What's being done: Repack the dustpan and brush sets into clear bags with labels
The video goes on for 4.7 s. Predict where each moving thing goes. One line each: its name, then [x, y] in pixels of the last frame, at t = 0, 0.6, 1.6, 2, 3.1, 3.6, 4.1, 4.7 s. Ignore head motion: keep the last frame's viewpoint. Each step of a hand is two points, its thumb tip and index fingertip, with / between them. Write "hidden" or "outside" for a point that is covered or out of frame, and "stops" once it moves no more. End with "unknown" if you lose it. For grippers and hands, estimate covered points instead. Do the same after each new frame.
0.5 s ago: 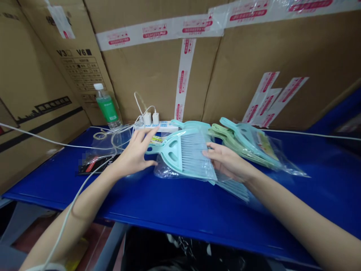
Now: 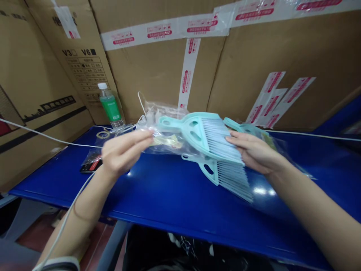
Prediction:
light blue dustpan: [197, 139] [185, 161] [203, 138] [200, 129] [206, 130] stops
light blue hand brush: [204, 135] [190, 157] [201, 152] [208, 154] [228, 176] stops
clear plastic bag: [166, 129] [122, 136] [116, 134] stops
light blue dustpan: [245, 129] [245, 129] [245, 129] [245, 129] [245, 129] [266, 140] [259, 135] [200, 157]
light blue hand brush: [262, 136] [262, 136] [262, 136] [262, 136] [262, 136] [271, 139] [265, 133] [204, 152]
clear plastic bag: [271, 143] [271, 143] [271, 143] [271, 143] [271, 143] [270, 144] [266, 141] [206, 162]
yellow-green paper label: [269, 140] [269, 140] [269, 140] [269, 140] hidden [274, 141] [268, 136] [210, 151]
left hand: [141, 142]/[152, 140] [128, 140]/[129, 142] [179, 153]/[181, 144] [176, 127]/[178, 124] [185, 121]/[190, 120] [237, 129]/[247, 123] [226, 126]/[238, 117] [166, 153]/[174, 138]
right hand: [217, 138]/[207, 134] [204, 153]/[198, 151] [196, 168]/[202, 170] [205, 163]/[210, 168] [240, 136]/[244, 135] unknown

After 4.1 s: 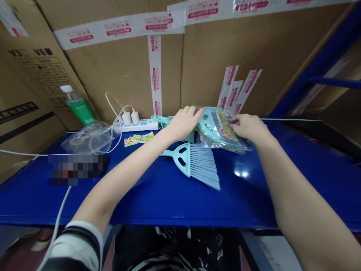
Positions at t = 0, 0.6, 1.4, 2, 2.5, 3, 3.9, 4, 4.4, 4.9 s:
light blue hand brush: [192, 160] [192, 160] [192, 160] [192, 160] [192, 160] [201, 171] [209, 169] stops
light blue dustpan: [213, 126] [157, 153] [144, 167] [142, 182] [143, 185] [126, 165] [142, 172] [144, 169] [151, 162] [159, 147]
light blue hand brush: [217, 124] [159, 148] [147, 161] [147, 173] [149, 175] [129, 158] [147, 165] [149, 163] [157, 155] [167, 141]
clear plastic bag: [221, 130] [166, 156] [155, 172] [154, 186] [155, 187] [135, 172] [149, 177] [151, 174] [157, 166] [87, 119]
yellow-green paper label: [226, 126] [173, 146] [161, 162] [174, 131] [147, 139] hidden hidden hidden hidden hidden
left hand: [191, 121]/[201, 111] [136, 152]/[143, 138] [124, 167]/[133, 151] [121, 170]/[139, 164] [120, 171]/[140, 167] [99, 160]/[116, 154] [119, 164]/[132, 159] [120, 164]/[133, 159] [125, 169]/[135, 166] [76, 147]/[85, 141]
right hand: [227, 125]/[222, 123] [182, 136]/[174, 130] [163, 155]/[161, 140] [174, 127]/[165, 113] [149, 135]/[140, 131] [168, 160]/[164, 149] [167, 159]/[165, 152] [165, 159]/[163, 151] [166, 154]/[165, 144] [176, 141]/[175, 130]

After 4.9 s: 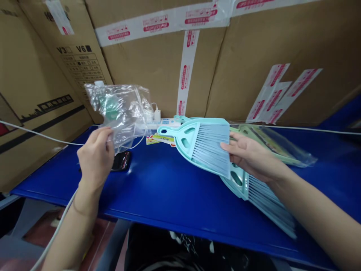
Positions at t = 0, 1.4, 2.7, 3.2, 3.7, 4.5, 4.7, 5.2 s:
light blue dustpan: [195, 148] [282, 126] [222, 127] [226, 129] stops
light blue hand brush: [199, 142] [217, 144] [239, 174] [239, 174] [239, 174] [226, 182] [225, 180] [257, 189]
clear plastic bag: [120, 113] [114, 133] stops
light green dustpan: [262, 142] [262, 142] [262, 142] [262, 134] [241, 121] [181, 135] [181, 134] [185, 147]
green brush with grey bristles: [266, 140] [266, 140] [266, 140] [269, 132] [250, 118] [185, 132] [184, 131] [189, 143]
clear plastic bag: [279, 145] [279, 145] [279, 145] [284, 134] [264, 123] [191, 142] [191, 141] [195, 153]
yellow-green paper label: [274, 141] [274, 141] hidden hidden [240, 115] [191, 130] [190, 129] [197, 143]
light blue hand brush: [262, 207] [262, 207] hidden hidden hidden hidden hidden [275, 207]
left hand: [109, 139]/[116, 134] [200, 144]/[201, 133] [193, 121]/[200, 121] [235, 138]/[235, 131] [204, 124]/[201, 120] [156, 143]/[155, 139] [155, 144]/[155, 138] [159, 149]/[159, 143]
right hand: [215, 145]/[207, 132] [209, 157]/[216, 159] [246, 142]/[247, 139] [255, 140]/[245, 141] [241, 135]/[238, 138] [215, 204]/[211, 181] [213, 188]/[216, 181] [228, 161]/[236, 163]

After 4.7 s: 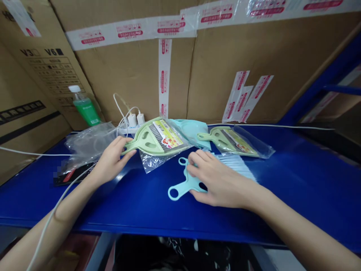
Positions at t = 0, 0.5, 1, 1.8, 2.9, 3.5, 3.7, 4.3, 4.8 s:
light blue hand brush: [203, 178] [229, 185] [231, 190] stops
light green dustpan: [155, 139] [159, 151] [164, 157] [167, 163] [160, 182] [158, 177] [154, 162] [163, 161] [172, 151]
green brush with grey bristles: [157, 135] [162, 147] [167, 153] [170, 159] [169, 176] [167, 171] [163, 158] [169, 155] [179, 146]
clear plastic bag: [162, 145] [166, 157] [172, 163] [174, 168] [171, 186] [168, 180] [164, 168] [169, 166] [148, 151]
yellow-green paper label: [167, 133] [174, 145] [180, 151] [184, 157] [121, 143] [147, 141] stops
left hand: [134, 149]/[135, 144] [138, 155]/[139, 148] [141, 159]/[144, 151] [143, 163]/[146, 156] [147, 172]/[150, 164] [143, 169]/[146, 163] [136, 160]/[140, 153] [149, 172]/[161, 172] [121, 154]/[137, 151]
right hand: [190, 188]/[193, 181] [203, 161]/[210, 162] [200, 149]/[197, 154] [195, 147]/[192, 153] [114, 139]/[113, 138] [155, 133]/[150, 133] [173, 134]/[170, 135] [180, 155]/[176, 143] [189, 142]/[184, 140]

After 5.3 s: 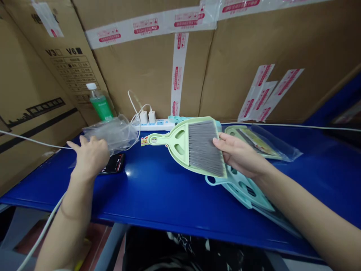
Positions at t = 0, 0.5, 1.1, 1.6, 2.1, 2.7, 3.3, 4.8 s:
light blue hand brush: [251, 192] [251, 192] [251, 192] [251, 192] [251, 192] [251, 192] [251, 192] [223, 179]
light green dustpan: [189, 149] [191, 157] [225, 116] [200, 118] [196, 122] [209, 126] [216, 128] [216, 128]
green brush with grey bristles: [192, 145] [194, 153] [218, 133] [231, 155] [264, 178] [264, 178] [264, 178] [239, 174]
bagged green dustpan and brush set: [255, 142] [255, 142] [255, 142] [255, 142] [247, 134] [249, 130] [256, 129] [265, 133]
left hand: [111, 147]/[114, 153] [168, 161]/[167, 150] [201, 133]/[199, 124] [184, 112]/[185, 109] [182, 109]/[182, 109] [192, 113]/[194, 112] [238, 154]/[239, 146] [202, 158]/[205, 160]
right hand: [205, 140]/[197, 136] [215, 136]/[209, 124] [212, 145]/[216, 148] [221, 160]/[231, 167] [235, 143]/[240, 141] [248, 133]/[245, 135] [249, 129]/[248, 130] [256, 128]/[253, 132]

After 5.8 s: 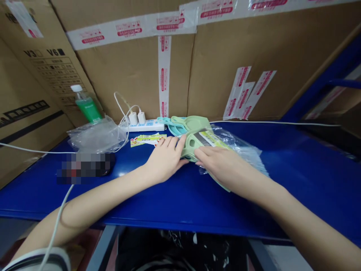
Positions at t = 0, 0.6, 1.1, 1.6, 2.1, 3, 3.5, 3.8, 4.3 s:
green brush with grey bristles: [231, 177] [241, 163] [246, 174] stops
bagged green dustpan and brush set: [209, 147] [168, 153] [163, 163] [163, 166] [163, 169] [163, 175] [162, 184] [160, 184] [159, 182]
yellow-green paper label: [214, 140] [179, 151] [173, 162] [171, 165] [171, 169] [187, 161] [151, 140] [146, 141] [151, 141]
left hand: [187, 159]/[185, 139] [140, 163]/[146, 145] [135, 170]/[143, 152] [136, 172]/[143, 154] [136, 173]/[145, 156] [133, 174]/[144, 159] [134, 179]/[146, 168] [133, 177]/[145, 169] [132, 172]/[143, 168]
right hand: [198, 157]/[198, 164] [212, 173]/[211, 150] [180, 160]/[185, 165] [182, 163]/[186, 169] [180, 158]/[185, 167] [192, 149]/[182, 147] [155, 133]/[148, 131] [157, 137]/[152, 132] [188, 159]/[183, 155]

